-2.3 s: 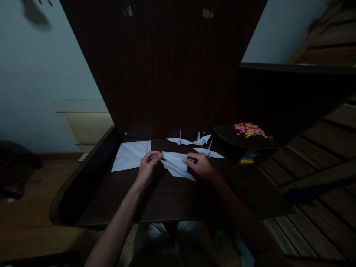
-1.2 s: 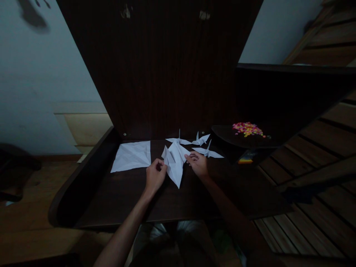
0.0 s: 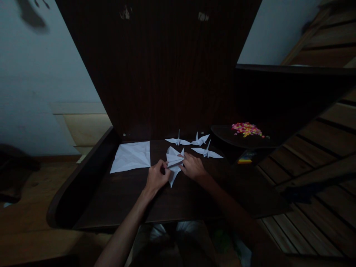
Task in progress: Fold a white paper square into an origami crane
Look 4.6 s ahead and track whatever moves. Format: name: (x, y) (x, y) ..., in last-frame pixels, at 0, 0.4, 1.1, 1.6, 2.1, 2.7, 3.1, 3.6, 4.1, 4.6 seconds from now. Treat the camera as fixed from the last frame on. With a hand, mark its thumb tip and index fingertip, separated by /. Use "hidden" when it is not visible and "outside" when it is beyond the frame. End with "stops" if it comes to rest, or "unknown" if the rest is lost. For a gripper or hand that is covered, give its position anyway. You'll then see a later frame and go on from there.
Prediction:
creased white paper square: (174, 162) (175, 170) (174, 159) (170, 155) (170, 149) (170, 146) (165, 153) (167, 152) (172, 154) (173, 159)
left hand: (167, 170)/(167, 168) (169, 168)/(169, 167) (167, 162)/(166, 163) (161, 160)/(159, 158) (160, 159)/(160, 159) (163, 161)/(163, 160) (166, 161)/(161, 159) (168, 160)/(162, 158) (171, 161)/(165, 157) (167, 169)/(173, 163)
right hand: (180, 165)/(177, 158) (180, 165)/(177, 163) (180, 160)/(180, 160) (184, 161)/(182, 161) (185, 157)/(186, 157) (180, 156)/(181, 154) (174, 159)/(175, 160) (181, 156)/(178, 155) (183, 156)/(181, 152) (181, 160)/(176, 157)

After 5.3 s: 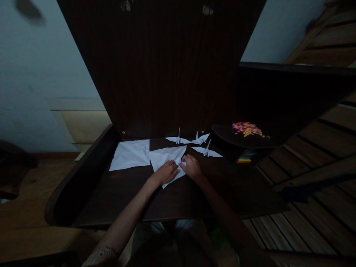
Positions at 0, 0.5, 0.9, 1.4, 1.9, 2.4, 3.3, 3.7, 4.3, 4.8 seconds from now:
creased white paper square: (168, 163) (171, 164) (172, 168) stops
left hand: (179, 170)/(180, 171) (180, 176)/(182, 165) (183, 183)/(184, 171) (181, 182)/(176, 166) (177, 188)/(174, 172) (171, 165)/(173, 163) (177, 175)/(169, 156) (178, 180)/(171, 158) (177, 191)/(175, 172) (175, 197)/(174, 178)
right hand: (181, 164)/(182, 163) (186, 158)/(185, 160) (186, 163)/(182, 161) (177, 165)/(175, 157) (175, 158)/(178, 149) (175, 159)/(172, 153) (173, 168)/(172, 157) (177, 179)/(174, 164) (175, 188)/(175, 162) (173, 173)/(173, 161)

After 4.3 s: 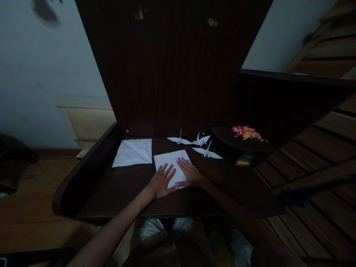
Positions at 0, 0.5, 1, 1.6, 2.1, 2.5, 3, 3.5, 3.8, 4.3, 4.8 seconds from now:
creased white paper square: (174, 170) (174, 170) (175, 171) (179, 161) (132, 143) (134, 152) stops
left hand: (178, 189)/(176, 171) (175, 194)/(175, 176) (175, 196)/(175, 177) (162, 170)/(162, 174) (117, 151)/(119, 155) (116, 154)/(117, 157) (126, 153)/(123, 151) (148, 154)/(141, 146) unknown
right hand: (176, 187)/(177, 162) (174, 172)/(175, 161) (181, 159)/(174, 159) (203, 151)/(194, 153) (196, 154)/(190, 156) (193, 155)/(188, 158) (190, 156)/(187, 160) (189, 157)/(186, 162) stops

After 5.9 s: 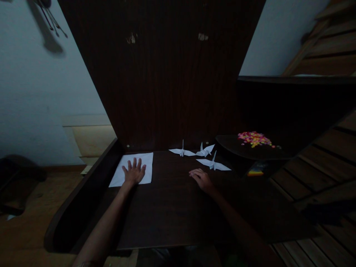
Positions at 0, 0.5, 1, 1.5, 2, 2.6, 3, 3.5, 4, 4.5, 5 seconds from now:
white origami crane: (182, 152) (182, 152) (177, 155) (174, 171) (175, 175) (173, 172) (175, 175) (173, 175) (170, 172) (171, 171) (177, 177)
right hand: (191, 173)/(190, 178) (180, 159)/(185, 151) (181, 155)/(180, 157) (181, 169)/(180, 171) (180, 175)/(180, 177) (184, 172)/(184, 173) (179, 175)/(181, 178) (181, 173)/(182, 177) (181, 175)/(182, 173) (179, 178)/(180, 173) (179, 180)/(181, 180)

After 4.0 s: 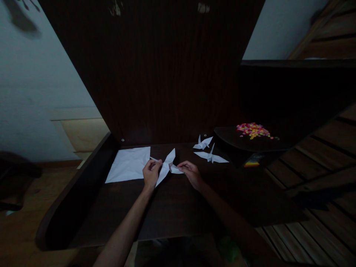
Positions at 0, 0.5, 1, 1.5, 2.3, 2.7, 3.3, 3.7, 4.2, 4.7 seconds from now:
white origami crane: (167, 166) (168, 165) (174, 171) (175, 169) (180, 164) (176, 166) (175, 168) stops
left hand: (161, 161)/(158, 165) (160, 161)/(160, 162) (167, 165)/(168, 162) (168, 167)/(164, 159) (176, 172)/(175, 170) (176, 170)/(177, 167) (173, 168)/(172, 165) (175, 170)/(173, 168) stops

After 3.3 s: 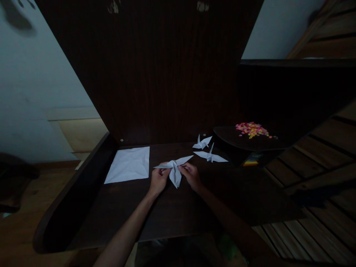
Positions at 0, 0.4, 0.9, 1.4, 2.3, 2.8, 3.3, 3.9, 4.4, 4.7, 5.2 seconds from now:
left hand: (172, 168)/(171, 165) (174, 170)/(173, 168) (174, 171)/(173, 169) (174, 170)/(171, 169) (175, 173)/(176, 170) (175, 170)/(172, 174) (172, 166)/(170, 171) (169, 164)/(168, 168) (174, 169)/(173, 163) (172, 169)/(164, 159) (177, 175)/(176, 171)
right hand: (178, 168)/(178, 169) (178, 168)/(178, 164) (177, 168)/(179, 166) (178, 170)/(179, 168) (177, 174)/(176, 172) (179, 172)/(177, 173) (178, 168)/(179, 166) (175, 172)/(178, 165) (176, 171)/(178, 164) (177, 168)/(178, 162) (180, 165)/(186, 165)

